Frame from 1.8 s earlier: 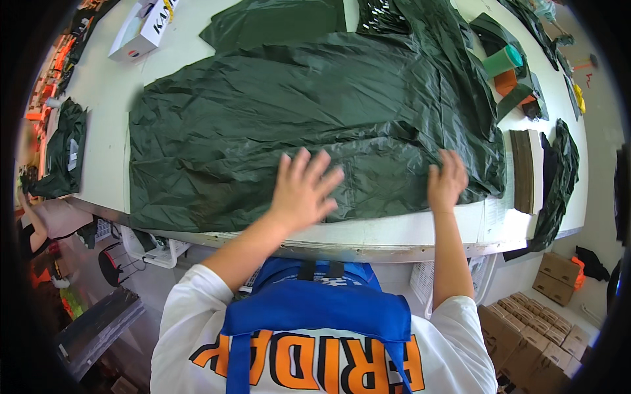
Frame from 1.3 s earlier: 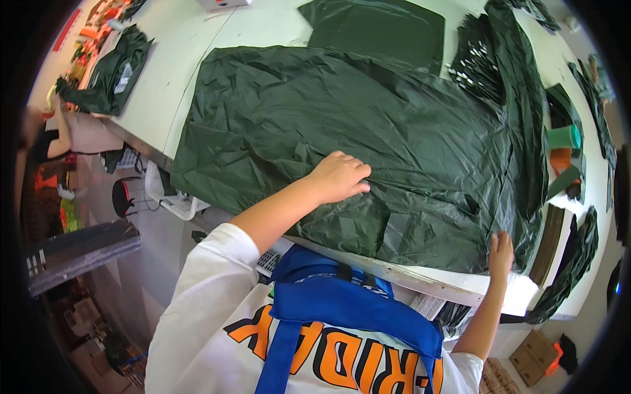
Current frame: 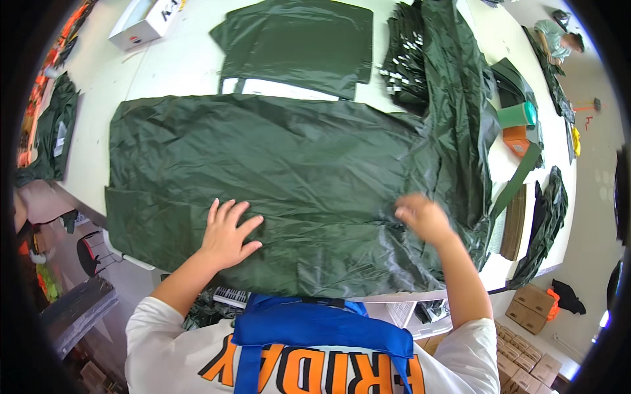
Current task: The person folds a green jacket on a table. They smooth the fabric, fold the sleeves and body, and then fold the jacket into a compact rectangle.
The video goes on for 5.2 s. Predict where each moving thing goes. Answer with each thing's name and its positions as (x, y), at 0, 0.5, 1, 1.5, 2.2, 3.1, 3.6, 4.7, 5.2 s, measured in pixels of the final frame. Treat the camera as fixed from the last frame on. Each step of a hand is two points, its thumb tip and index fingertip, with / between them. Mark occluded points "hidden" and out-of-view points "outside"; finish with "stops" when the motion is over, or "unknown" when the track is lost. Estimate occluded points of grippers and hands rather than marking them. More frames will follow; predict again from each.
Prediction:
dark green jacket: (306, 192) (336, 171) (344, 166) (326, 190) (286, 199) (287, 185) (251, 240) (249, 239) (300, 227)
left hand: (262, 243)/(265, 215) (417, 169)/(426, 142) (393, 189)/(400, 167) (223, 127)/(211, 120) (221, 176)/(207, 181) (212, 109)/(209, 94) (164, 223)/(164, 222) (210, 270)/(218, 262) (262, 271)/(240, 243)
right hand: (405, 205)/(409, 195) (495, 64)/(489, 65) (385, 186)/(392, 153) (458, 209)/(457, 203) (390, 151)/(407, 123) (414, 129)/(410, 113) (439, 273)/(440, 273) (414, 273)/(412, 268) (405, 278)/(404, 267)

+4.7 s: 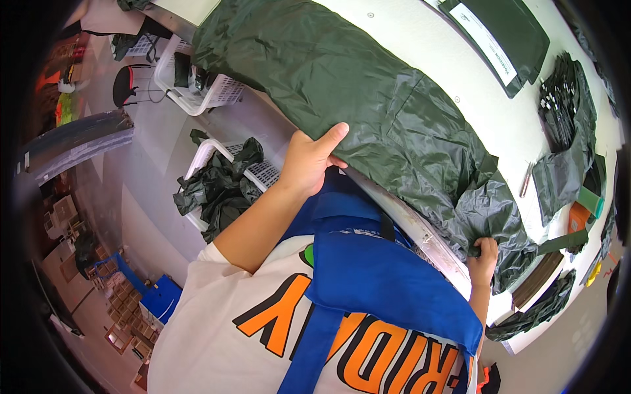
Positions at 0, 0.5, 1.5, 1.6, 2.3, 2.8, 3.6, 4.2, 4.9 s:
dark green jacket: (380, 123) (418, 147) (437, 177) (438, 166) (396, 123) (381, 101) (557, 216) (509, 224) (486, 208)
left hand: (341, 122)/(345, 121) (398, 158)/(410, 114) (488, 151)/(493, 139) (485, 138)/(489, 130) (317, 86)/(311, 59) (255, 48)/(237, 44) (558, 315)/(574, 321) (395, 201)/(424, 160) (361, 146)/(395, 125)
right hand: (476, 253)/(479, 247) (471, 252)/(478, 241) (523, 209)/(520, 215) (525, 209)/(521, 218) (421, 164)/(448, 143) (387, 180)/(441, 156) (370, 160)/(393, 138) (520, 251)/(524, 246) (534, 260)/(529, 260)

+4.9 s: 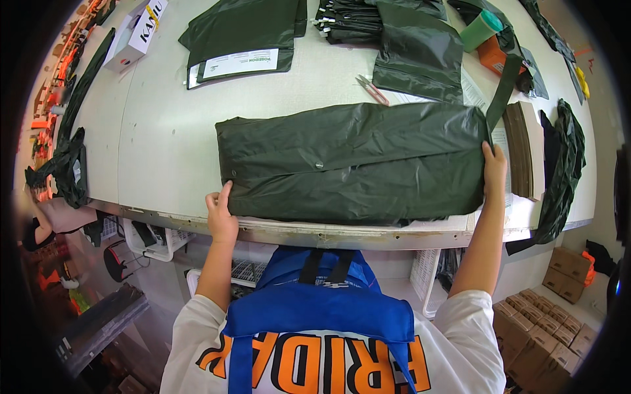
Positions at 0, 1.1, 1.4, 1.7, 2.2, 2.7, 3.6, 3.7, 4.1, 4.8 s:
dark green jacket: (355, 163) (341, 171) (347, 175) (380, 180) (408, 194) (429, 193) (389, 192) (380, 189) (359, 180) (359, 186)
left hand: (227, 210)/(228, 181) (292, 167)/(296, 137) (294, 167)/(298, 136) (371, 142)/(381, 109) (464, 171)/(458, 151) (458, 173)/(470, 167) (453, 169)/(467, 146) (426, 159)/(443, 131) (254, 169)/(247, 139) (261, 165)/(255, 138)
right hand: (485, 142)/(485, 148) (402, 179)/(424, 158) (396, 177)/(421, 161) (444, 238)/(464, 246) (447, 246)/(447, 246) (448, 259)/(430, 236) (447, 222)/(457, 221) (454, 230)/(468, 229) (453, 215)/(453, 220) (462, 222)/(465, 217)

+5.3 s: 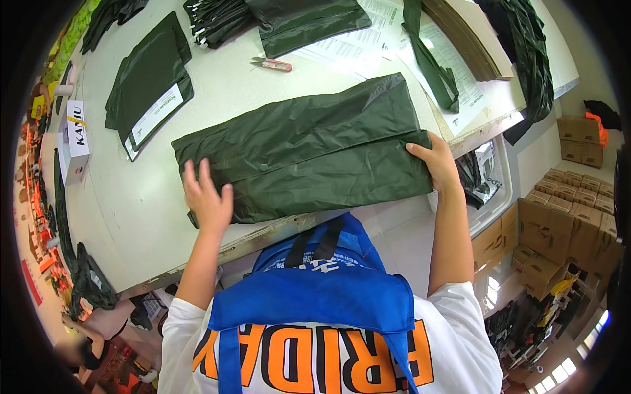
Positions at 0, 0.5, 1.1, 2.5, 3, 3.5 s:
dark green jacket: (306, 156) (316, 147) (320, 148) (332, 144) (337, 159) (328, 162)
left hand: (225, 184)/(205, 159) (321, 127)/(329, 129) (320, 125)/(341, 125) (340, 145)/(371, 126) (369, 136)/(366, 139) (413, 137)/(436, 135)
right hand: (410, 144)/(408, 138) (344, 203)/(344, 176) (383, 170)/(389, 137) (358, 155)/(364, 129) (418, 198)/(417, 188) (403, 162)/(397, 159)

